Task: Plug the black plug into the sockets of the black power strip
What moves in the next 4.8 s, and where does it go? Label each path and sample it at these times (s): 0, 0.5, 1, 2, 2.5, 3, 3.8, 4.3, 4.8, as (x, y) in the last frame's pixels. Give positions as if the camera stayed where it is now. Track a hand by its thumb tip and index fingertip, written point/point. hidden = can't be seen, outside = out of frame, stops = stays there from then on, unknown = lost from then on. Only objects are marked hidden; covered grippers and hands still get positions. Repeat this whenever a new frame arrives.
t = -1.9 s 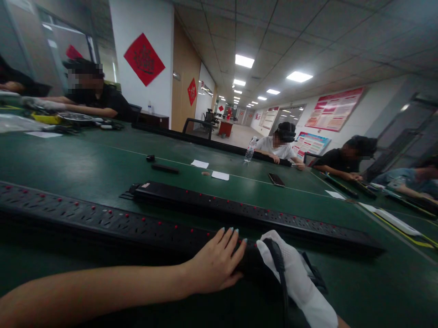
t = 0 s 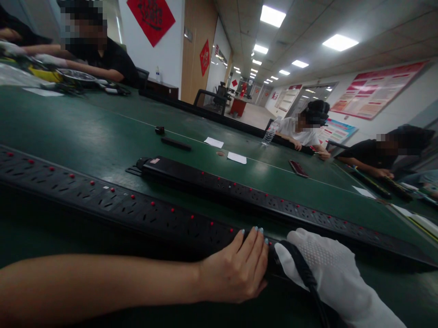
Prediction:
right hand: (279, 246)/(294, 248) (275, 246)/(289, 251) (275, 260)/(283, 251) (278, 259)/(283, 246) unknown

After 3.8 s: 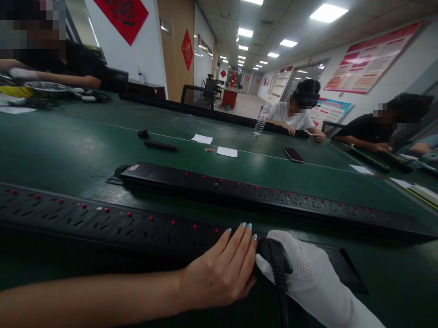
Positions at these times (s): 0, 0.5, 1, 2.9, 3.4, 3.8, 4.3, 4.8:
right hand: (266, 248)/(268, 232) (270, 245)/(271, 246) (269, 247)/(273, 250) (269, 252)/(267, 234) (268, 253)/(267, 235) unknown

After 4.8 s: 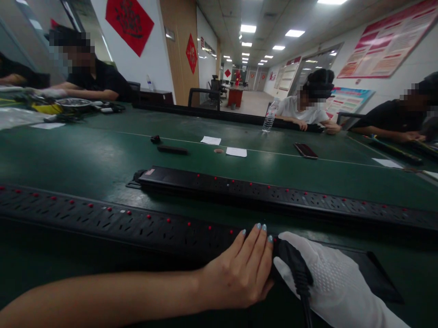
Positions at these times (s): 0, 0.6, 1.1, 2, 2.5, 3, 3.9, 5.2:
black plug with cord: (290, 256) (291, 257) (292, 255) (290, 254) (292, 256) (299, 256) (316, 254) (271, 240)
left hand: (271, 278)/(272, 241) (270, 278)/(272, 241) (271, 279)/(273, 241) (271, 280)/(274, 242) (271, 279)/(276, 242) (271, 280)/(275, 242) (248, 285)/(260, 224) (247, 279)/(252, 229)

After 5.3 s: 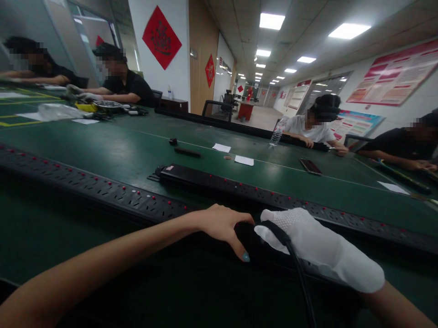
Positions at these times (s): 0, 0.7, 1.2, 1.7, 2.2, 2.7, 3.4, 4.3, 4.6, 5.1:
black plug with cord: (274, 231) (269, 237) (266, 241) stops
right hand: (262, 228)/(270, 234) (258, 231)/(266, 233) (252, 244)/(258, 238) (252, 241)/(261, 237) (252, 242)/(260, 235) (251, 250)/(261, 238) stops

